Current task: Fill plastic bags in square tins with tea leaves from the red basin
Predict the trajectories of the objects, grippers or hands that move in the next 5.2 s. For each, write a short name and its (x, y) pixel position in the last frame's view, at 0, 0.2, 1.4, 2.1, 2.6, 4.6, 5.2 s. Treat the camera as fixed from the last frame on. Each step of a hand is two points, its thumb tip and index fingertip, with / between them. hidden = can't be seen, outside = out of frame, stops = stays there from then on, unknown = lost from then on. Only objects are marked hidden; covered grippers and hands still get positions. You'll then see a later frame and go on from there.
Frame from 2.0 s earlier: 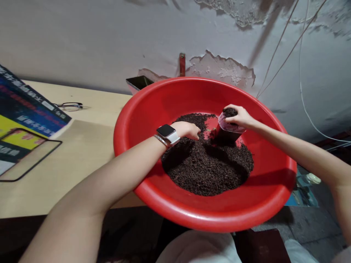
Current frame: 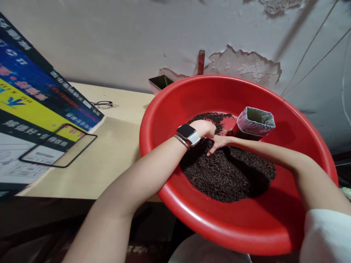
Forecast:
left hand: (211, 138)/(213, 134) (211, 138)/(212, 135) (220, 152)/(219, 143) (213, 147)/(215, 134) (214, 146)/(215, 134) (214, 148)/(213, 139) (213, 149)/(212, 141)

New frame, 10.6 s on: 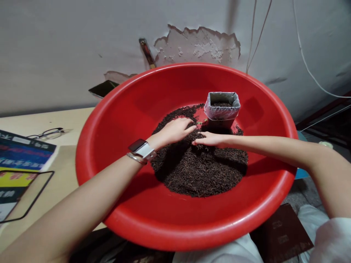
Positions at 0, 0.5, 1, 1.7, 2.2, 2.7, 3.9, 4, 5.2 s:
left hand: (195, 127)/(193, 127) (192, 115)/(192, 113) (194, 122)/(193, 120) (186, 121)/(192, 119) (188, 123)/(193, 120) (187, 119)/(191, 116) (189, 119)/(193, 116) (189, 119)/(193, 116) (188, 116)/(193, 112)

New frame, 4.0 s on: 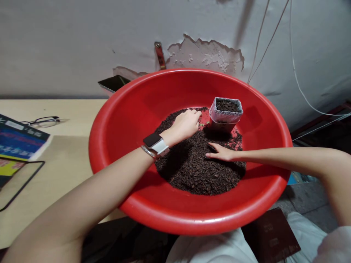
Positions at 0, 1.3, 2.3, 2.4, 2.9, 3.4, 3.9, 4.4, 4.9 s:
handful of dark tea leaves: hidden (212, 153) (228, 94) (228, 94) (232, 90) hidden hidden hidden hidden
left hand: (197, 119)/(200, 117) (197, 117)/(201, 114) (196, 121)/(199, 119) (196, 122)/(199, 120) (195, 124)/(198, 123) (202, 115)/(203, 114) (232, 109)/(233, 106) (235, 106)/(235, 107) (229, 89)/(230, 92)
right hand: (204, 155)/(207, 143) (211, 165)/(204, 150) (221, 101)/(222, 91) (221, 100)/(223, 92) (225, 92)/(225, 87) (205, 159)/(200, 145) (207, 156)/(203, 150) (208, 157)/(203, 151) (203, 167)/(194, 150)

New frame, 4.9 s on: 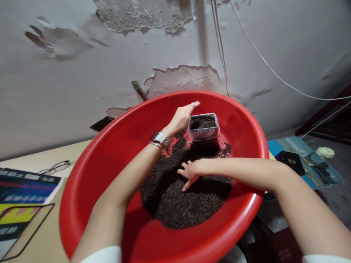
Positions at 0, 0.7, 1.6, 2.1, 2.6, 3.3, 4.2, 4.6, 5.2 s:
translucent plastic bag: (203, 128) (203, 128) (203, 128) (203, 128) (203, 128) (203, 128) (204, 128) (203, 123) (201, 117)
left hand: (194, 108)/(201, 108) (166, 143)/(170, 136) (161, 140)/(165, 133) (161, 140)/(166, 134) (163, 141)/(167, 135) (166, 144)/(169, 139) (192, 124)/(194, 130) (192, 119)/(189, 120) (181, 113)/(180, 116)
right hand: (184, 192)/(178, 172) (184, 183)/(184, 176) (196, 108)/(201, 112) (197, 108)/(198, 109) (198, 123)/(198, 122) (200, 110)/(198, 113) unknown

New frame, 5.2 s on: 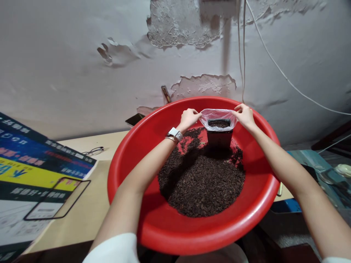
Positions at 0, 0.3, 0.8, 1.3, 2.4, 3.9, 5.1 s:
translucent plastic bag: (218, 120) (218, 120) (220, 120) (220, 120) (219, 118) (220, 118) (224, 126)
left hand: (202, 115)/(200, 117) (206, 125)/(204, 128) (198, 105)/(197, 113) (199, 101)/(199, 106) (212, 126)/(211, 119) (223, 133)/(222, 117) (227, 123)/(226, 123)
right hand: (233, 112)/(235, 110) (231, 124)/(231, 118) (244, 101)/(247, 102) (244, 102)/(246, 98) (222, 122)/(226, 118) unknown

